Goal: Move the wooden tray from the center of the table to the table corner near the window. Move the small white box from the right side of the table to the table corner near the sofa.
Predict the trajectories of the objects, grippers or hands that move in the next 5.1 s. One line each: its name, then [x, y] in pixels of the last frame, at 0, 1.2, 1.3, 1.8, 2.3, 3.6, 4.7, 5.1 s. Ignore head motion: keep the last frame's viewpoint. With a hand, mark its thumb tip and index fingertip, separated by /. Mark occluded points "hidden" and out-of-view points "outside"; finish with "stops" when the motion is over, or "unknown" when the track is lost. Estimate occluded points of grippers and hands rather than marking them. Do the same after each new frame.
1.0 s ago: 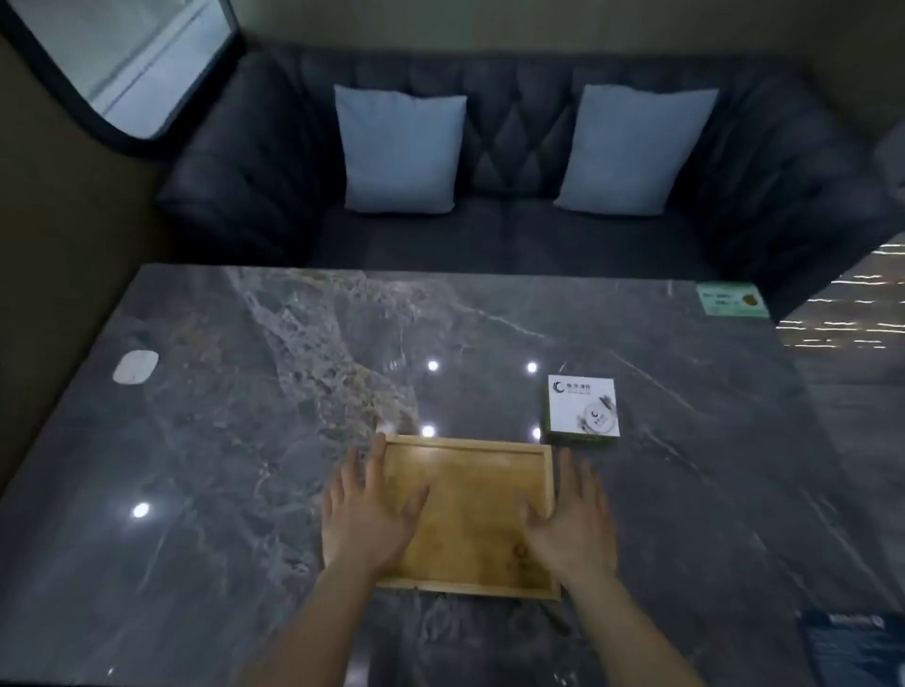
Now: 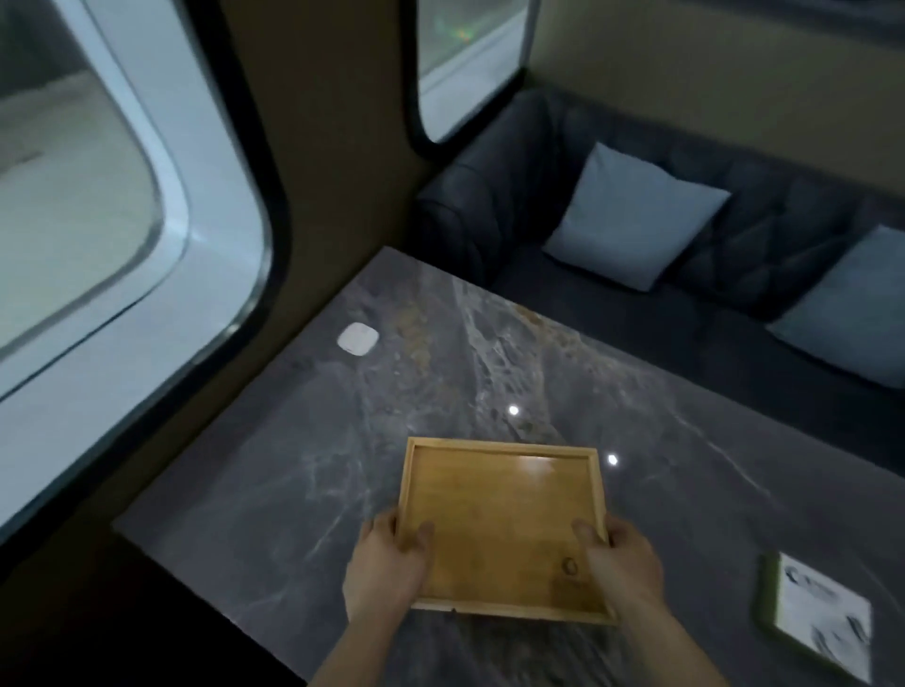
wooden tray: [503, 528] [324, 379] [323, 380] [324, 377] [343, 365] stops
small white box with green sides: [820, 615] [820, 615] [820, 615] [820, 615] [820, 615] [751, 520] [409, 266] [398, 256]
left hand: [428, 516]/[400, 508] [292, 406]/[277, 421] [290, 404]/[274, 419] [297, 404]/[258, 412] [539, 389]/[511, 357] [743, 518]/[707, 460] [392, 273]/[386, 252] [375, 261]/[383, 245]
right hand: [577, 525]/[587, 530] [353, 323]/[365, 305] [350, 324]/[361, 305] [363, 324]/[387, 305] [593, 417]/[614, 397] [780, 543]/[789, 524] [422, 272]/[426, 269] [401, 263]/[399, 264]

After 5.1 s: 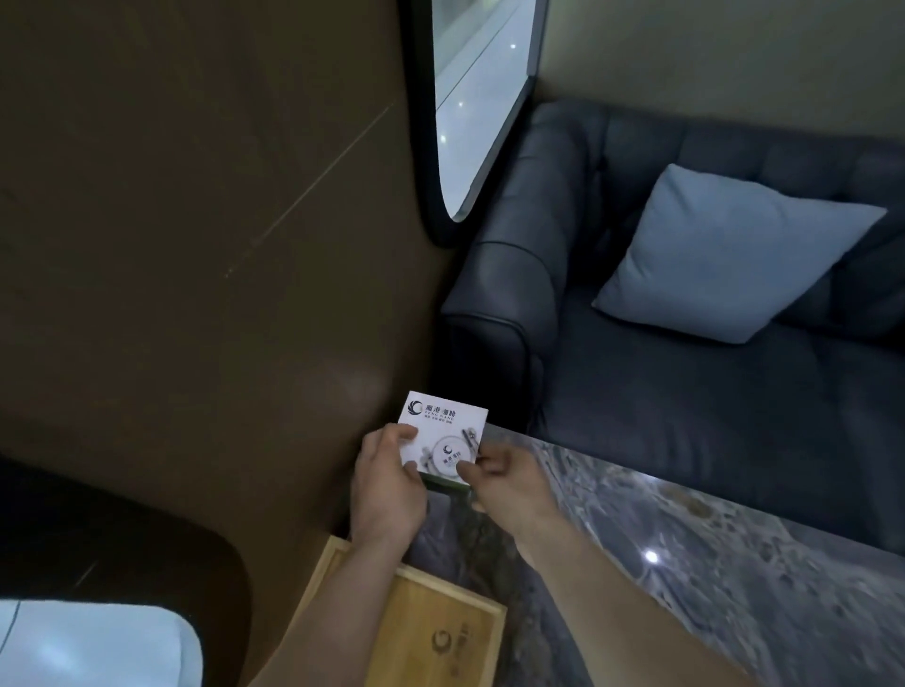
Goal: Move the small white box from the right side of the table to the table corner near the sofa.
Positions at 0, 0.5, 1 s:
left hand: [407, 463]/[416, 430] [434, 470]/[440, 416] [417, 468]/[432, 412]
right hand: [456, 464]/[453, 468] [471, 486]/[461, 423] [450, 483]/[450, 420]

